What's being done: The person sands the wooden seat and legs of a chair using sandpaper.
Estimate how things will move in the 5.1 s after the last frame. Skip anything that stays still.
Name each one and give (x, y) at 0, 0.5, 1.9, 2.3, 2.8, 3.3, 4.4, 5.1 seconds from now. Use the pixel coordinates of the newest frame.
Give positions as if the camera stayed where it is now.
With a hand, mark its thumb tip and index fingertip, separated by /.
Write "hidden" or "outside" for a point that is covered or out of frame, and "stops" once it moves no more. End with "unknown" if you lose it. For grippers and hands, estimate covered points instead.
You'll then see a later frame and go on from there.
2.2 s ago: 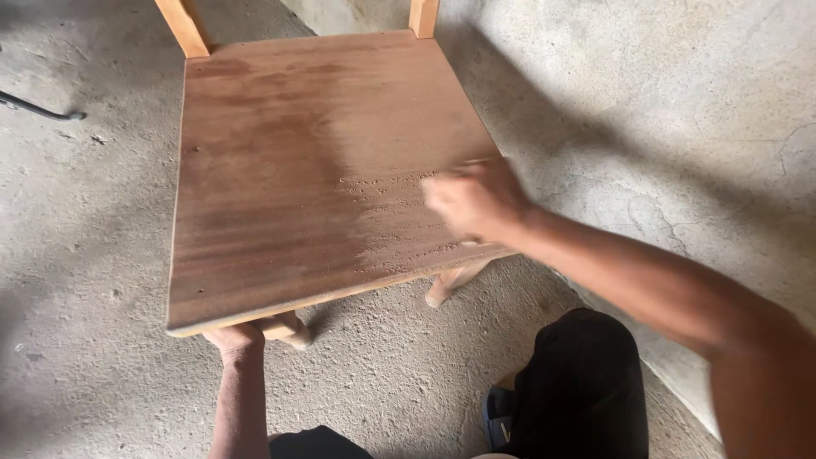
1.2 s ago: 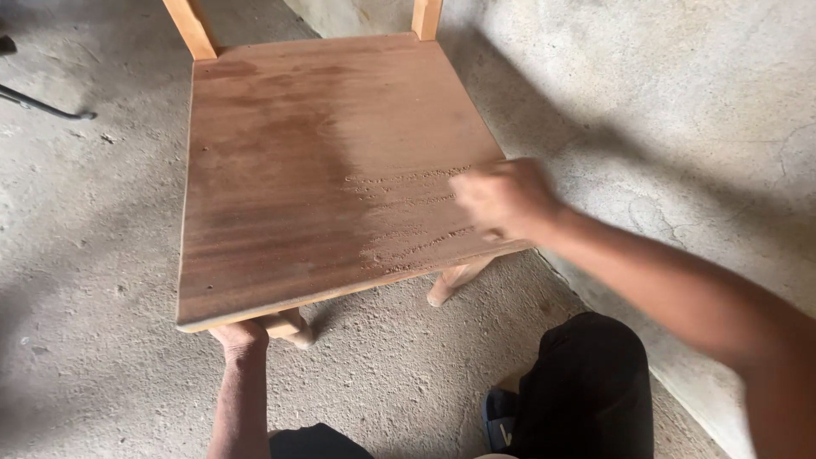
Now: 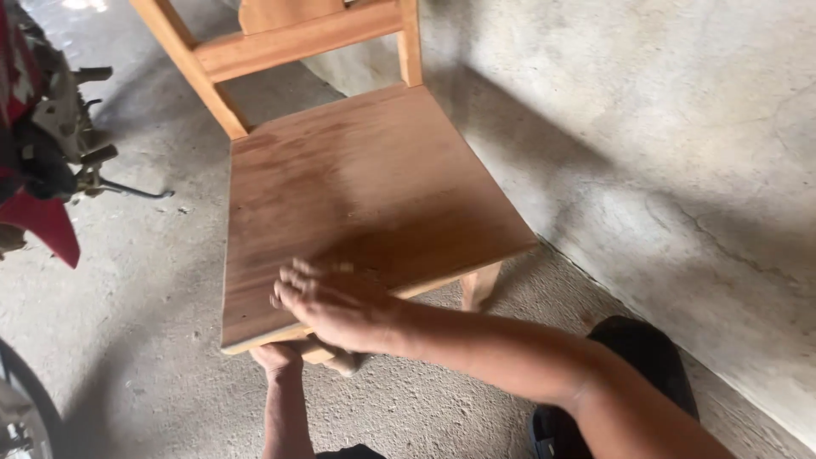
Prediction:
wooden chair: (357, 198) (356, 198) (352, 197) (355, 200) (357, 198) (363, 192) (378, 187) (385, 186)
piece of sandpaper: (321, 278) (456, 209) (337, 243) (542, 169) (473, 232) (376, 268) (279, 302) (241, 325)
left hand: (243, 322)/(256, 299) (252, 323)/(261, 303) (243, 323)/(253, 302) (256, 322)/(261, 302) (257, 330)/(263, 307) (250, 328)/(261, 309) (265, 322)/(274, 303) (272, 320)/(280, 307)
right hand: (306, 290)/(292, 277) (456, 222)/(449, 230) (351, 242)/(330, 242) (538, 198)/(529, 195) (471, 250)/(455, 251) (391, 313)/(363, 303) (283, 330)/(259, 336) (250, 361)/(232, 367)

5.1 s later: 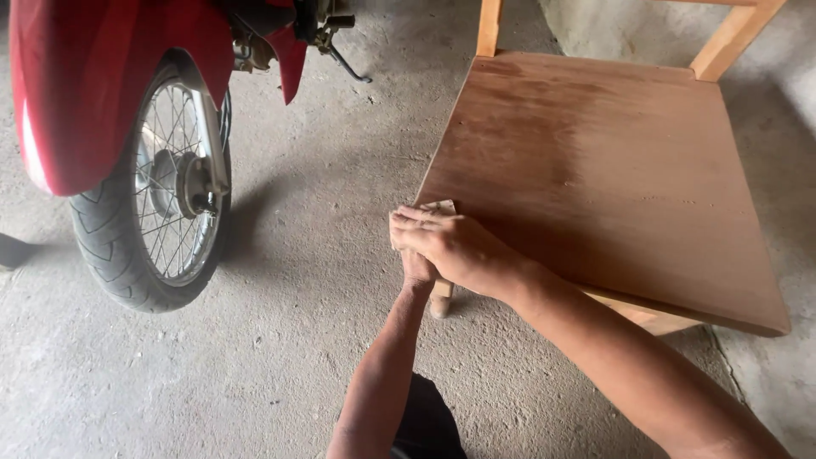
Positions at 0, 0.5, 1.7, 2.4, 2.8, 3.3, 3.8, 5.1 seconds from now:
wooden chair: (597, 166) (601, 169) (606, 169) (598, 165) (598, 163) (578, 159) (560, 171) (652, 176)
piece of sandpaper: (427, 214) (426, 215) (438, 220) (473, 229) (487, 232) (646, 269) (716, 287) outside
left hand: (420, 226)/(425, 219) (432, 230)/(432, 225) (441, 229)/(444, 232) (444, 228)/(429, 217) (438, 232)/(430, 222) (416, 230)/(428, 222) (414, 223)/(419, 213) (493, 221)/(516, 233)
right hand: (416, 248)/(402, 243) (411, 245)/(395, 240) (424, 274)/(408, 249) (465, 277)/(440, 255) (463, 262)/(450, 249) (613, 309)/(598, 293) (661, 306)/(658, 298) outside

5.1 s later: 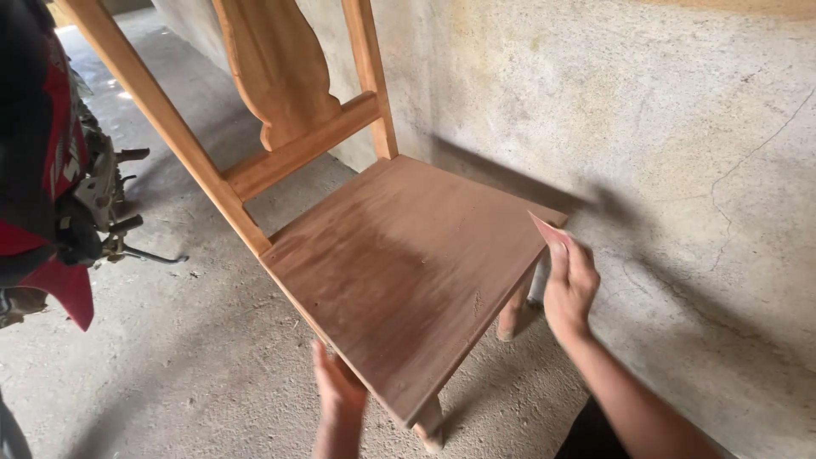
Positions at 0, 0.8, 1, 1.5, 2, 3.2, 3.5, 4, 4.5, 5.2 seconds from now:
wooden chair: (389, 249) (344, 287) (328, 279) (319, 281) (324, 283) (328, 285) (328, 279) (330, 282) (330, 277) (327, 274)
piece of sandpaper: (548, 231) (478, 208) (426, 196) (406, 233) hidden hidden (432, 299) (449, 349) (464, 345) (457, 349)
left hand: (310, 341)/(346, 335) (296, 406)/(342, 366) (303, 399)/(339, 368) (171, 404)/(206, 382) (186, 403)/(223, 382) (180, 411)/(214, 396) (176, 419)/(198, 394) (175, 420)/(205, 396) (176, 423)/(197, 397) (179, 421)/(190, 393)
right hand: (553, 242)/(546, 232) (481, 212)/(474, 202) (427, 200)/(423, 203) (379, 235)/(394, 231) (390, 281)/(395, 281) (404, 265)/(411, 274) (403, 254)/(403, 256) (406, 298)/(402, 288) (418, 323)/(425, 297) (382, 355)/(407, 326)

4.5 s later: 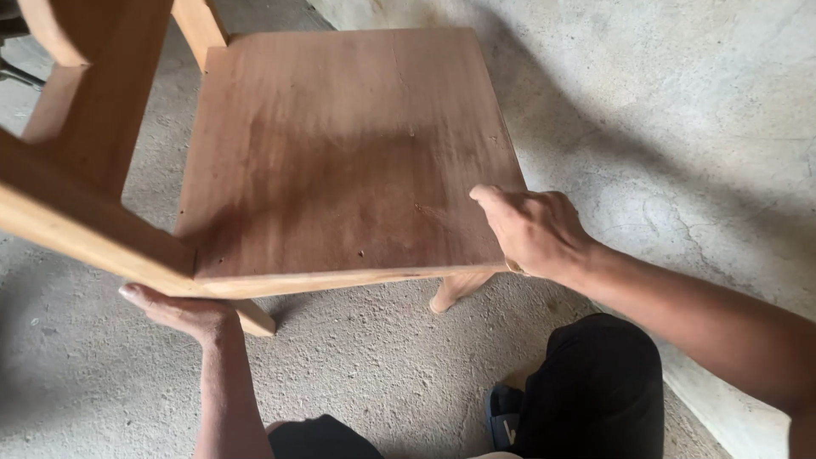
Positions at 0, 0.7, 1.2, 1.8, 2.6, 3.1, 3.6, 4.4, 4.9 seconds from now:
piece of sandpaper: (516, 261) (516, 266) (515, 269) (523, 277) (442, 295) (476, 242) (553, 291) (552, 297) (538, 296)
left hand: (130, 299)/(152, 271) (134, 298)/(144, 265) (132, 295)/(146, 266) (134, 294)/(129, 262) (135, 291)/(149, 262) (133, 286)/(164, 265) (139, 281)/(174, 268) (143, 304)/(131, 275) (131, 303)/(125, 271)
right hand: (468, 228)/(472, 198) (426, 260)/(449, 229) (456, 289)/(479, 208) (457, 279)/(473, 214) (387, 225)/(419, 266) (455, 258)/(444, 198) (526, 267)/(519, 259) (520, 276)/(521, 271) (519, 266)/(537, 273)

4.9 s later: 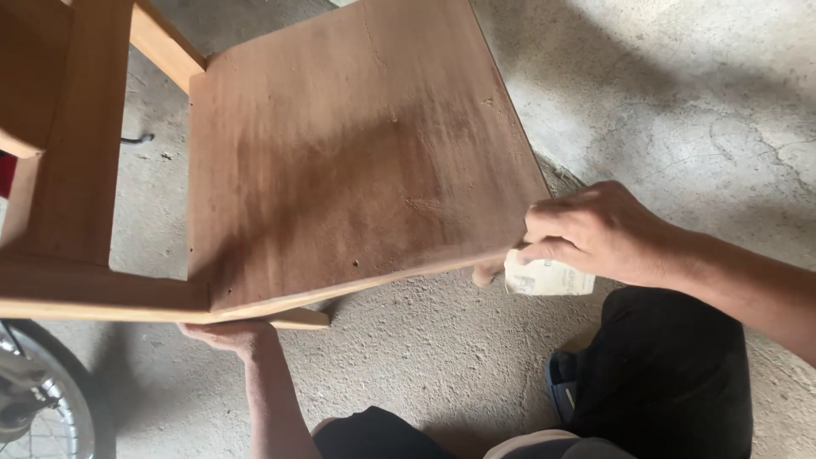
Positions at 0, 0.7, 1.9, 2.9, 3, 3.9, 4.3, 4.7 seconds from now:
piece of sandpaper: (546, 273) (522, 282) (517, 274) (506, 260) (530, 259) (406, 288) (466, 275) (521, 266)
left hand: (185, 327)/(179, 298) (183, 323)/(193, 277) (190, 322)/(179, 285) (187, 324)/(174, 295) (188, 327)/(177, 299) (182, 321)/(171, 289) (188, 330)/(178, 295) (187, 314)/(185, 285)
right hand: (521, 242)/(541, 247) (502, 257)/(526, 260) (499, 253)/(518, 253) (494, 260)/(492, 257) (520, 259)/(527, 254) (397, 262)/(409, 269) (453, 259)/(479, 271) (498, 258)/(528, 262)

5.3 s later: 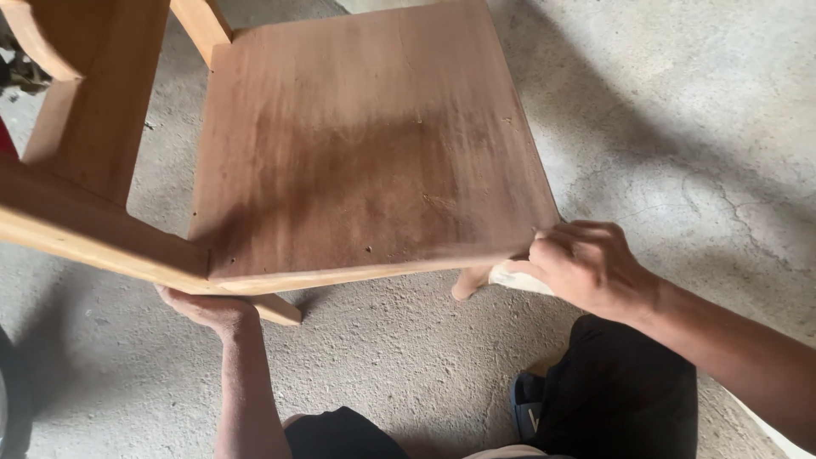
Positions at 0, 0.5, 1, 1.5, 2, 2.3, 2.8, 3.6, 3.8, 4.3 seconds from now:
wooden chair: (347, 143) (344, 140) (341, 139) (333, 146) (333, 141) (332, 148) (329, 147) (327, 155) (342, 154) (344, 157)
piece of sandpaper: (520, 278) (488, 278) (453, 272) (532, 285) (565, 264) (540, 275) (577, 206) (544, 184) (546, 211) (561, 229)
left hand: (170, 285)/(169, 264) (167, 284)/(163, 256) (175, 294)/(165, 254) (157, 292)/(150, 259) (169, 294)/(160, 259) (164, 298)/(151, 267) (164, 292)/(157, 262) (164, 294)/(157, 268) (191, 295)/(183, 256) (220, 276)/(184, 243)
right hand: (501, 266)/(531, 276) (467, 265)/(483, 269) (450, 268)/(466, 274) (512, 252)/(533, 257) (531, 230)/(557, 235) (529, 236)/(551, 247) (589, 176)/(593, 180) (560, 147)/(538, 169) (565, 166)/(541, 173) (582, 163)/(553, 176)

